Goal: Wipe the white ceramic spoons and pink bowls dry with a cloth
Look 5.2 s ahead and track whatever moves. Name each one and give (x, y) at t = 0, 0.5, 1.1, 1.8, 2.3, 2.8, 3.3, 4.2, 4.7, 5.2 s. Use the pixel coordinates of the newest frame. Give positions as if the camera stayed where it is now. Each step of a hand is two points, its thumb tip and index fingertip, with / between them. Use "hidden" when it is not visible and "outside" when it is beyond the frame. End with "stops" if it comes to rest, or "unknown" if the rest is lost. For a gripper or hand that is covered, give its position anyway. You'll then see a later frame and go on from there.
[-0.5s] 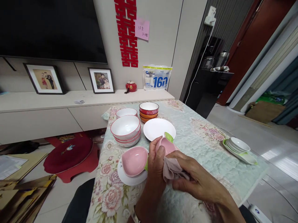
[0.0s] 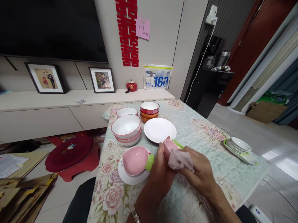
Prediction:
pink bowl with green leaf handle: (179, 150) (191, 151) (181, 153) (180, 151) (173, 145) (174, 138) (178, 142) (206, 152) (224, 159) (226, 157)
pale pink cloth: (181, 160) (178, 155) (175, 149) (186, 147) (182, 153) (182, 159) (182, 165) (176, 154) stops

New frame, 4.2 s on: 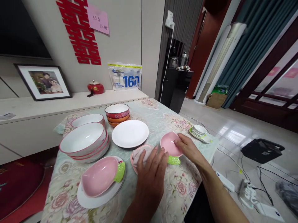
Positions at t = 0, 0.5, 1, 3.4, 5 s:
pink bowl with green leaf handle: (171, 145) (188, 145) (189, 144) (191, 141) (191, 141)
pink bowl with green leaf handle: (101, 177) (101, 177) (101, 177) (134, 141) (146, 158)
pale pink cloth: (143, 155) (142, 156) (143, 155) (138, 162) (143, 145)
left hand: (160, 167)/(168, 155) (156, 166)/(164, 153) (157, 166)/(165, 154) (162, 158)/(165, 160) (135, 149)/(141, 138)
right hand: (174, 140)/(176, 144) (183, 139)/(183, 135) (188, 151)/(187, 153) (142, 148)/(144, 158) (151, 146)/(146, 143)

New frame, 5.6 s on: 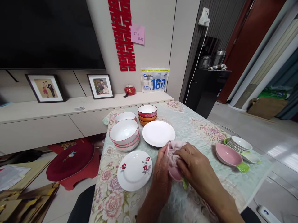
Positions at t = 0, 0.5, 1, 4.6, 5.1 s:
pink bowl with green leaf handle: (176, 167) hidden hidden (177, 171) (181, 172)
pale pink cloth: (175, 152) (172, 153) (169, 152) (184, 152) (188, 149)
right hand: (178, 159)/(176, 163) (174, 167)/(171, 172) (177, 153)/(169, 142) (181, 149)/(177, 143) (180, 147)/(181, 147)

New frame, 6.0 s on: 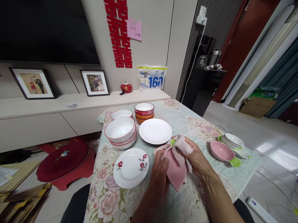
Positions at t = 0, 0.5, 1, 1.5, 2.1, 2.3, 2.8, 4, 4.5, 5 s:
pink bowl with green leaf handle: (176, 168) (179, 172) (174, 170) (169, 159) (167, 159) (168, 160) (165, 156) (172, 162) (169, 161) (176, 160)
pale pink cloth: (181, 149) (187, 146) (172, 150) (185, 146) (167, 155) (170, 163) (175, 157) (182, 147) (178, 147) (182, 145)
left hand: (168, 155)/(172, 148) (172, 160)/(179, 155) (168, 154)/(172, 147) (160, 150)/(164, 144) (162, 152)/(165, 145) (162, 153)/(166, 147) (172, 158)/(165, 146) (174, 162)/(169, 145) (164, 155)/(161, 148) (176, 161)/(176, 149)
right hand: (174, 145)/(172, 140) (179, 140)/(177, 142) (169, 153)/(163, 138) (183, 143)/(183, 140) (167, 155)/(161, 152) (169, 166)/(160, 170) (168, 155)/(163, 149) (176, 147)/(171, 143) (173, 148)/(170, 145) (183, 145)/(178, 146)

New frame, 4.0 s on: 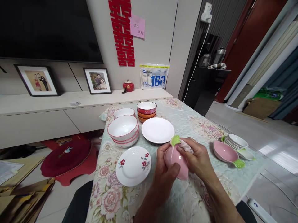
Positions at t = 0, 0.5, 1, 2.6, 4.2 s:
pink bowl with green leaf handle: (176, 162) (172, 161) (180, 160) (178, 170) (182, 172)
pale pink cloth: (185, 147) (181, 147) (186, 145) (171, 150) (181, 152)
left hand: (178, 162)/(172, 145) (167, 155)/(164, 148) (181, 161)/(180, 149) (180, 173)/(174, 155) (188, 170)/(185, 155)
right hand: (179, 146)/(175, 142) (177, 148)/(173, 145) (186, 145)/(181, 145) (176, 152)/(172, 153) (183, 146)/(179, 153)

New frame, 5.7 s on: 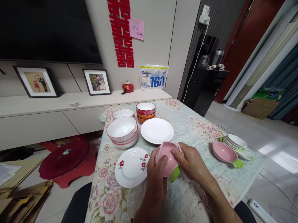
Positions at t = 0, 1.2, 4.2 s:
pale pink cloth: (179, 149) (190, 160) (168, 153)
left hand: (165, 154)/(167, 147) (169, 162)/(166, 156) unknown
right hand: (173, 149)/(178, 157) (178, 150)/(179, 153) (174, 162)/(170, 164)

